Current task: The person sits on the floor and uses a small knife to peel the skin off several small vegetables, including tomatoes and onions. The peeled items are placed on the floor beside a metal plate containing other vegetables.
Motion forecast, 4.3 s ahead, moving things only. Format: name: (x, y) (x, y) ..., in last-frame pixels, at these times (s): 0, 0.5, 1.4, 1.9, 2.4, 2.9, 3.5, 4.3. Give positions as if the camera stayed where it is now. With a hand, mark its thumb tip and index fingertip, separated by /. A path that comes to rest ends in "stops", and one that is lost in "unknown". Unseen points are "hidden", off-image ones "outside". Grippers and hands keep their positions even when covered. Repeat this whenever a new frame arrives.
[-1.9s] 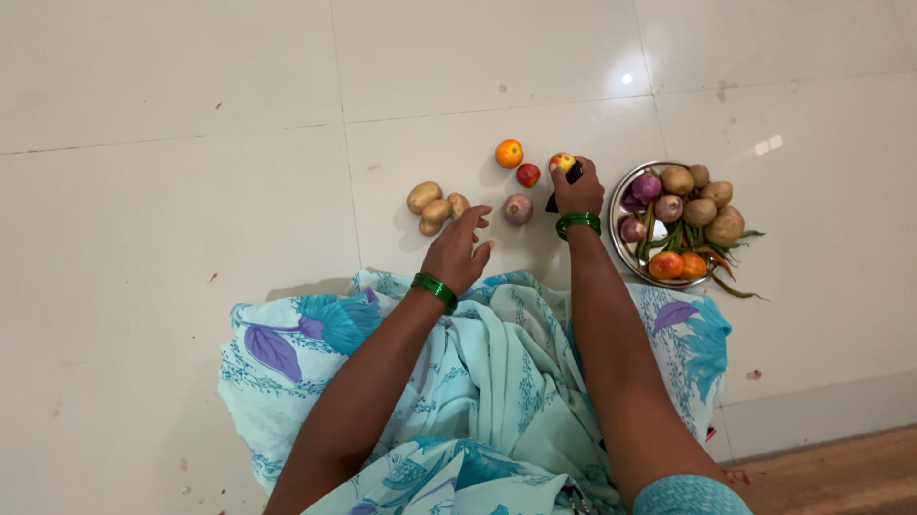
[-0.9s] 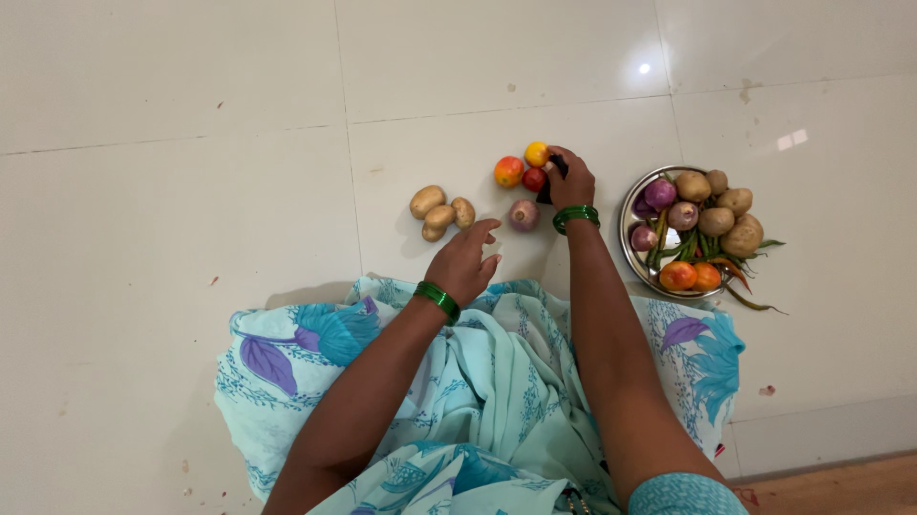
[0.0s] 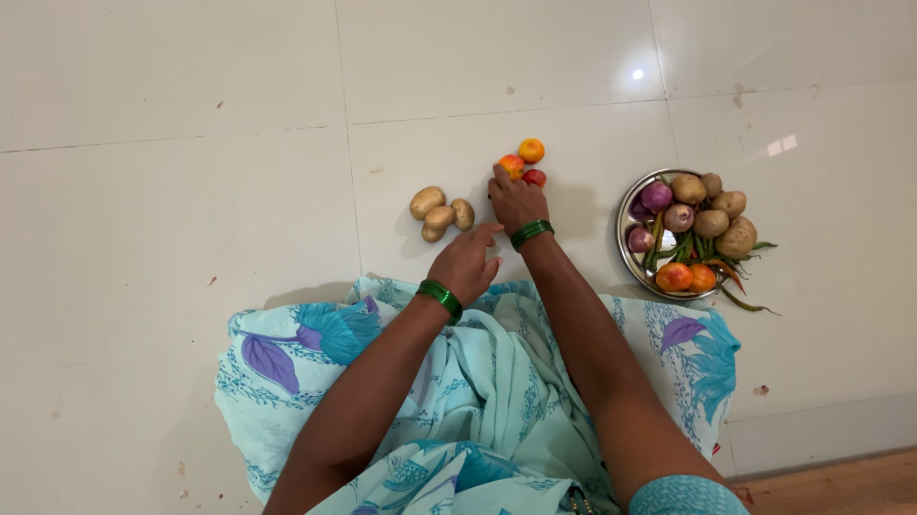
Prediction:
small black cloth: hidden hidden (545, 178) (702, 193) (687, 189) hidden hidden (578, 233)
orange-red tomato: (510, 167) (515, 162) (531, 171) stops
small red onion: (640, 239) (640, 239) (640, 239) (640, 239) (640, 239) (671, 233) hidden hidden
left hand: (498, 261)/(499, 227) (498, 263)/(500, 231) (495, 261)/(496, 232) (495, 261)/(493, 236) (495, 271)/(491, 245) (496, 278)/(497, 255) (512, 260)/(507, 247) (497, 249)/(493, 244)
right hand: (500, 196)/(500, 189) (503, 187)/(505, 177) (549, 169)/(538, 154) (701, 185)/(702, 168) (675, 201)/(681, 182) (661, 220)/(670, 208) (661, 224)/(675, 211) (571, 213)/(573, 192)

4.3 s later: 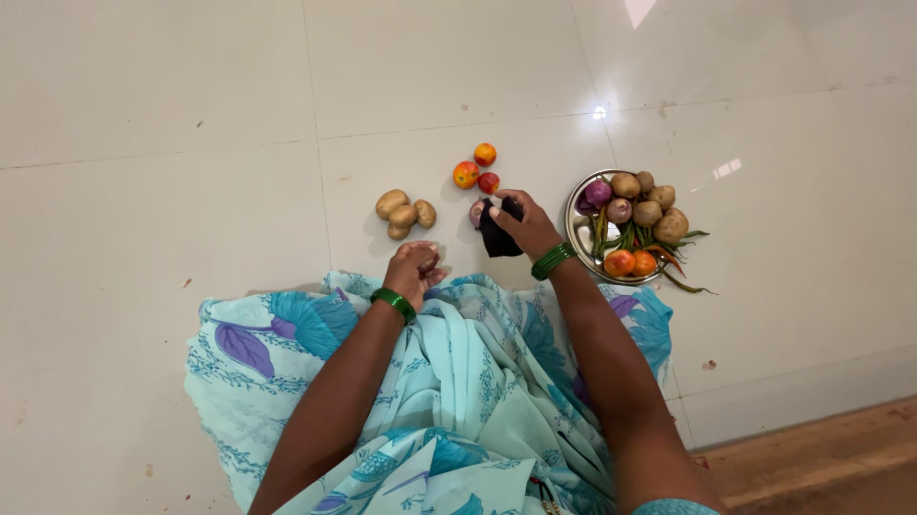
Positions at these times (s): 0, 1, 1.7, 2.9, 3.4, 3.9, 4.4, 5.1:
small black cloth: (500, 229) (454, 229) (415, 245) (418, 246) (416, 244) (436, 242) (436, 239) (433, 231)
left hand: (432, 248)/(429, 245) (442, 255)/(439, 233) (425, 252)/(427, 238) (444, 259)/(439, 253) (438, 259)/(434, 245) (450, 261)/(425, 243) stops
right hand: (491, 211)/(494, 193) (461, 240)/(455, 214) (436, 272)/(420, 246) (440, 252)/(424, 237) (440, 256)/(419, 242) (447, 247)/(440, 228) (449, 243)/(444, 228) (450, 240)/(445, 225)

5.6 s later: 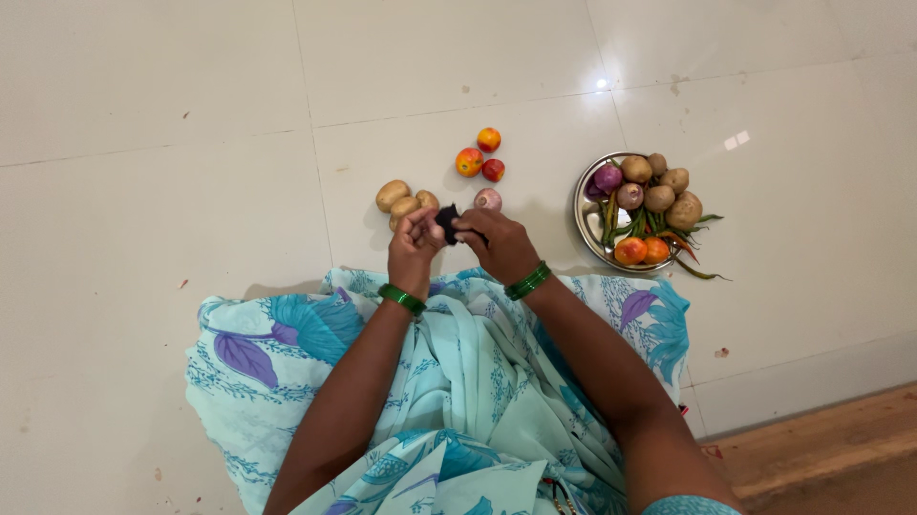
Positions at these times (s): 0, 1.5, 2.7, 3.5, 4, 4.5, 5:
small black cloth: (449, 223) (502, 201) (518, 234) (496, 234) (465, 233) (459, 228) (443, 233)
small red onion: (434, 229) (436, 228) (440, 240) (459, 246) (455, 247) (452, 247) (441, 254)
left hand: (440, 227)/(431, 211) (453, 236)/(436, 210) (459, 244)/(441, 219) (474, 267)/(456, 228) (460, 241)/(453, 206) (460, 259)/(455, 231) (453, 261)/(451, 231)
right hand: (460, 234)/(458, 221) (510, 200)/(503, 181) (512, 234)/(507, 211) (503, 208)/(485, 212) (466, 269)/(471, 222) (474, 248)/(468, 213) (447, 272)/(457, 225)

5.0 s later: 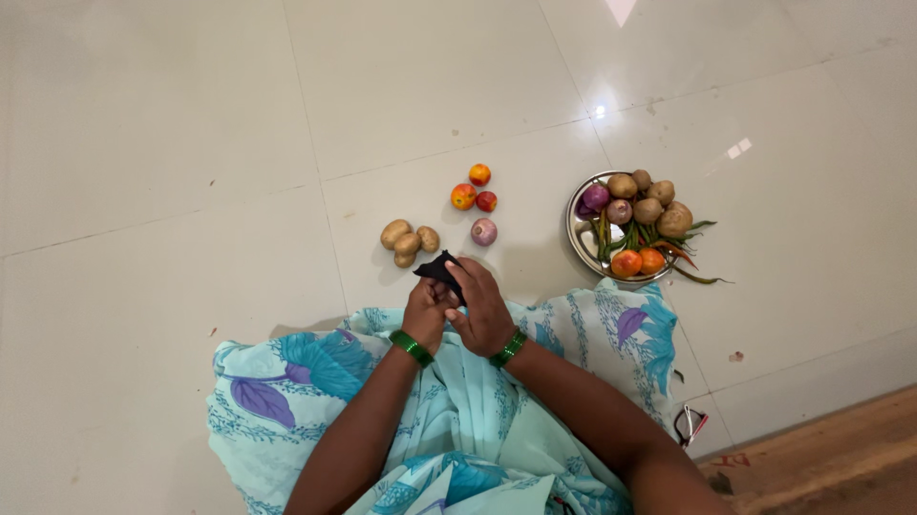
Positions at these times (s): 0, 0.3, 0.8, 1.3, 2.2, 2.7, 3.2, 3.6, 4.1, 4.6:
small black cloth: (441, 272) (447, 272) (463, 276) (465, 273) (459, 275) (457, 281) (464, 272) (460, 298) (472, 276) (518, 244)
small red onion: (446, 292) (447, 292) (451, 284) (455, 283) (454, 289) (451, 295) (460, 291) (447, 279) (447, 283) (509, 237)
right hand: (448, 310)/(454, 263) (444, 306)/(460, 260) (467, 284)/(475, 276) (471, 276)/(476, 271) (468, 280)/(472, 276) (467, 286)/(470, 280) (472, 274)/(475, 271) (467, 284)/(466, 286) (467, 282)/(478, 268) (500, 251)/(518, 230)

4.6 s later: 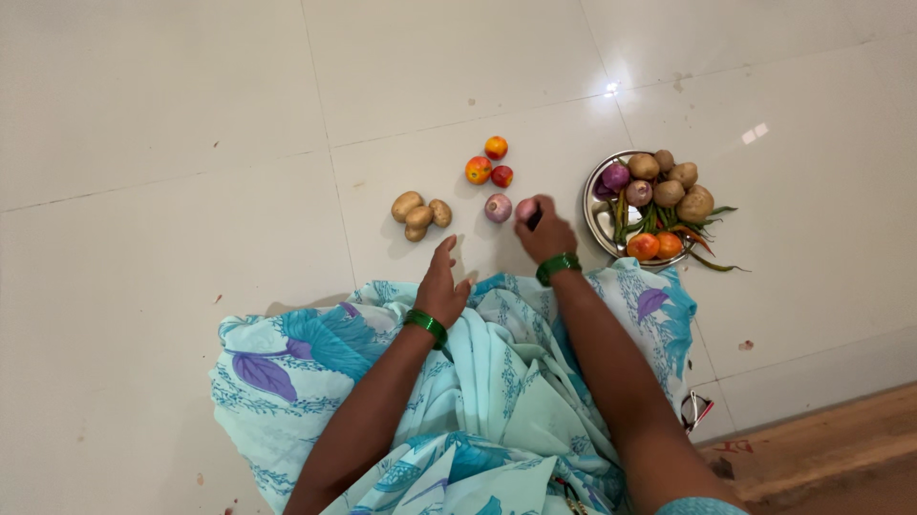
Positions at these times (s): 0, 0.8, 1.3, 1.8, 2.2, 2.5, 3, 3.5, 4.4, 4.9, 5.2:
small black cloth: (534, 217) (529, 215) (543, 203) (668, 215) (651, 222) (645, 218) (635, 211) (625, 203) (497, 239) (481, 240) (479, 243)
orange tomato with yellow top: (643, 246) (643, 246) (643, 246) (643, 246) (646, 240) (644, 241) hidden hidden (481, 256) stops
left hand: (467, 284)/(452, 236) (470, 285)/(460, 247) (459, 287)/(449, 254) (457, 301)/(450, 273) (461, 302)/(457, 279) (458, 293)/(459, 272) (461, 283)/(464, 264) (471, 276)/(466, 254) (490, 267)/(471, 237) (492, 269)/(466, 245) (493, 269)/(470, 246)
right hand: (516, 225)/(535, 203) (521, 230)/(532, 208) (536, 208)/(545, 199) (655, 212)/(664, 212) (641, 230)/(650, 226) (626, 232)/(645, 228) (623, 221)/(634, 215) (616, 214)/(637, 207) (508, 233)/(497, 222) (488, 254)/(482, 236) (488, 258)/(481, 243)

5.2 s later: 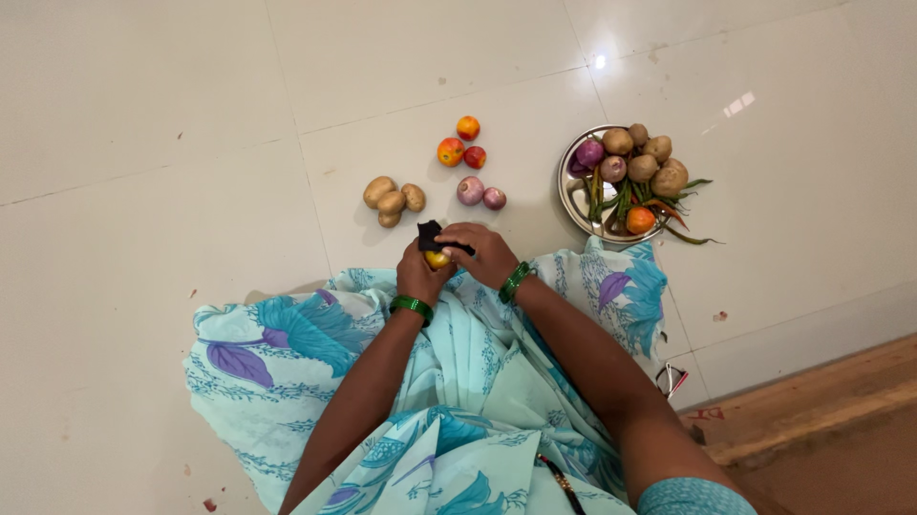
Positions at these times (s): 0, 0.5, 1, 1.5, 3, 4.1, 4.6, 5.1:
orange tomato with yellow top: (437, 256) (438, 257) (440, 258) (442, 251) (425, 242) (448, 253) (436, 244) (449, 259)
left hand: (457, 263)/(432, 240) (451, 261)/(427, 238) (457, 263)/(434, 240) (458, 267)/(431, 236) (442, 249)/(428, 222) (454, 266)/(441, 233) (432, 245)/(431, 231) (455, 268)/(437, 235)
right hand: (447, 253)/(439, 238) (439, 269)/(435, 264) (444, 253)/(438, 245) (453, 231)/(447, 226) (447, 247)/(449, 234) (458, 235)/(454, 227) (452, 238)/(451, 226) (455, 242)/(452, 235)

